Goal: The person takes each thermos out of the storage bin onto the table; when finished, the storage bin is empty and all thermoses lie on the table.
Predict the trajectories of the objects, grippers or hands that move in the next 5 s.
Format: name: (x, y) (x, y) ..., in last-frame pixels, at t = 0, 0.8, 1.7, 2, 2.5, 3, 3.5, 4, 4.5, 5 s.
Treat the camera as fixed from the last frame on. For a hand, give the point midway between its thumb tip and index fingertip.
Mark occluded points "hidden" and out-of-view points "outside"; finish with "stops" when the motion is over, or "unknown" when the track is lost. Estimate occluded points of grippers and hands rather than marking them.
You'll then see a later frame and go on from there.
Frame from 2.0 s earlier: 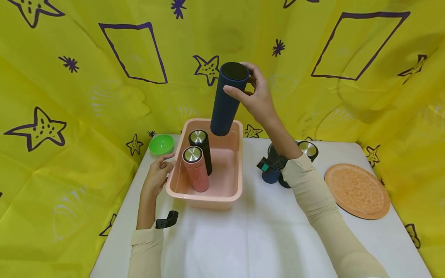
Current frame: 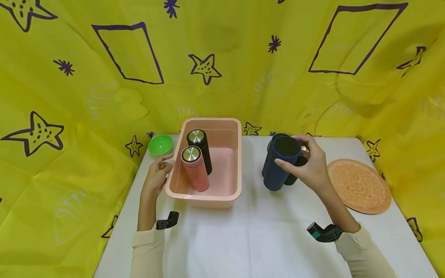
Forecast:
navy blue thermos: (280, 163) (282, 171) (282, 171) (281, 170) (280, 170) (279, 170) (276, 168) (279, 170) (275, 171) (271, 171)
right hand: (290, 151) (291, 163) (290, 165) (290, 167) (289, 168) (287, 168) (284, 168) (284, 170) (285, 170) (288, 167)

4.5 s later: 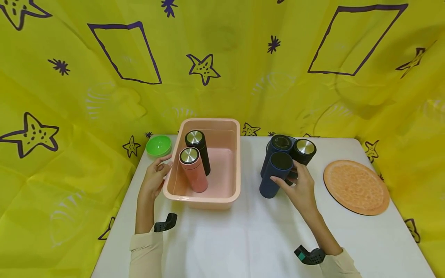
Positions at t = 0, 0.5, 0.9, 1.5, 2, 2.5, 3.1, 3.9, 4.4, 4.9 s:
navy blue thermos: (275, 175) (269, 176) (263, 177) stops
right hand: (284, 171) (287, 168) (290, 165) (293, 152) (282, 136) (249, 141) (219, 143) (202, 133) (199, 134) (198, 138)

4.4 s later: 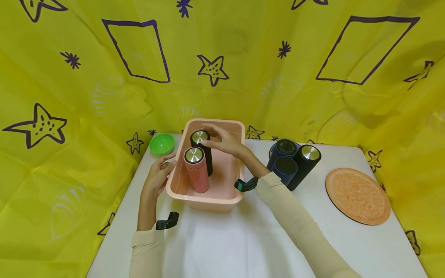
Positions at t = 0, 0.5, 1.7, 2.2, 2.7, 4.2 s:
black thermos with steel lid: (203, 151) (204, 150) (204, 149) (206, 149) (206, 148) (210, 142)
right hand: (206, 134) (204, 138) (204, 137) (208, 136) (205, 136) (210, 126)

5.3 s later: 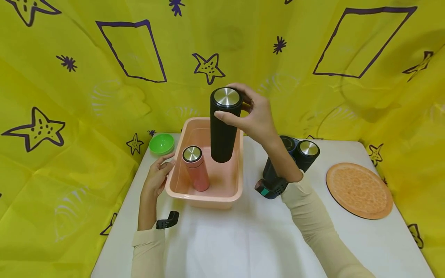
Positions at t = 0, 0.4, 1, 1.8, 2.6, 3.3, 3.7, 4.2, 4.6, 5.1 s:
black thermos with steel lid: (225, 125) (238, 135) (267, 155) (300, 176) (312, 177) (303, 177) (299, 178) stops
right hand: (226, 102) (242, 111) (276, 137) (316, 161) (328, 164) (315, 167) (312, 168) stops

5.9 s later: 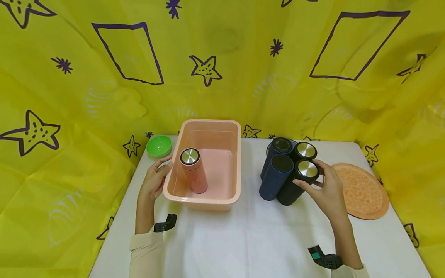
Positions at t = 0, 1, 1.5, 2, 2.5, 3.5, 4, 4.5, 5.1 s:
right hand: (309, 172) (311, 171) (315, 159) (277, 152) (241, 142) (200, 149) (196, 158) (193, 165) (193, 166)

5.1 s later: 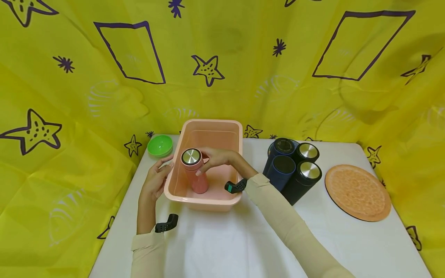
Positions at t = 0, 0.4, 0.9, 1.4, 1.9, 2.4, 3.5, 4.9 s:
pink thermos with steel lid: (195, 171) (195, 171) (194, 170) (196, 159) (203, 144) (216, 139) (268, 161) (281, 197)
right hand: (194, 166) (194, 167) (193, 165) (195, 151) (202, 134) (214, 132) (272, 156) (287, 193)

